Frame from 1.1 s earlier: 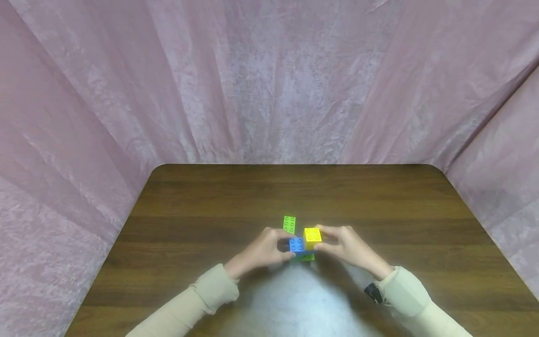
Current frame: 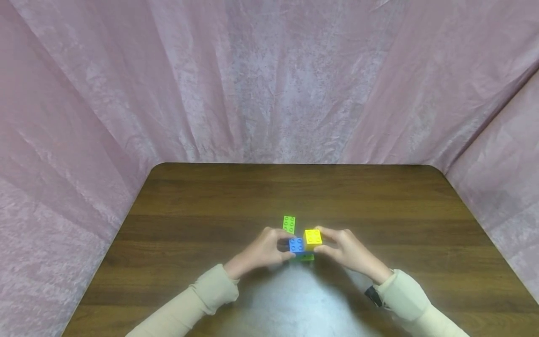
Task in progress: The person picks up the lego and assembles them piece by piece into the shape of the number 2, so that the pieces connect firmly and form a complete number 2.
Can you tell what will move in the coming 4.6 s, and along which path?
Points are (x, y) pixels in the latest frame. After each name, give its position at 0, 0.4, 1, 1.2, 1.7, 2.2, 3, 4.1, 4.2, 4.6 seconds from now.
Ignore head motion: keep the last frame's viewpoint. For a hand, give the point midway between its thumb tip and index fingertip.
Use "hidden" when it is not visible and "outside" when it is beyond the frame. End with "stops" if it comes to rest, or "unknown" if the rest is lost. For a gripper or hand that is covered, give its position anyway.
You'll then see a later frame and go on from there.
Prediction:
right hand: (311, 238) (312, 238) (312, 240) (312, 240) (312, 240) (312, 239) (312, 240) (299, 216) (295, 215) (288, 214)

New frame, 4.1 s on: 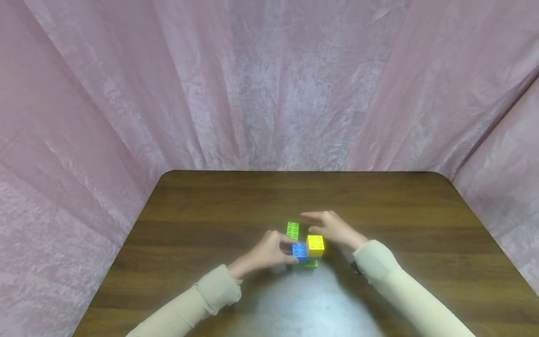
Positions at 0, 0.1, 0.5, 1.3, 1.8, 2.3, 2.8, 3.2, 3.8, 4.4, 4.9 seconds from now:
lime green flat lego piece: (292, 230) (292, 230) (292, 230) (292, 231) (294, 232) (295, 232) (295, 230) (303, 226) (311, 216) (306, 232) (308, 238)
right hand: (303, 222) (299, 221) (291, 220) (289, 226) (293, 229) (295, 230) (297, 229) (304, 226) (313, 215) (309, 231) (311, 238)

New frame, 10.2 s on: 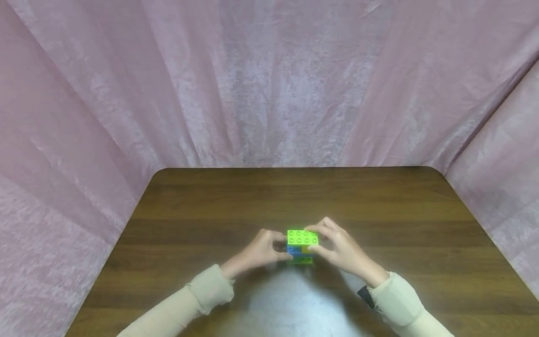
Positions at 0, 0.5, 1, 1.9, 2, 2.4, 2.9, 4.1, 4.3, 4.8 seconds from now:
yellow lego brick: (306, 249) (306, 249) (307, 235) (313, 224) (312, 225) (308, 224) (308, 220) (305, 212) (306, 213) (301, 212)
lime green flat lego piece: (302, 238) (300, 235) (302, 222) (305, 209) (304, 210) (301, 208) (301, 206) (298, 200) stops
blue and green lego stack: (298, 256) (298, 256) (297, 244) (298, 245) (299, 246) (296, 245) (297, 245) (294, 239) (295, 239) (291, 237)
left hand: (291, 251) (289, 248) (289, 237) (289, 245) (289, 245) (287, 245) (288, 244) (285, 237) stops
right hand: (304, 238) (302, 234) (306, 221) (310, 208) (309, 208) (305, 206) (306, 204) (305, 213) stops

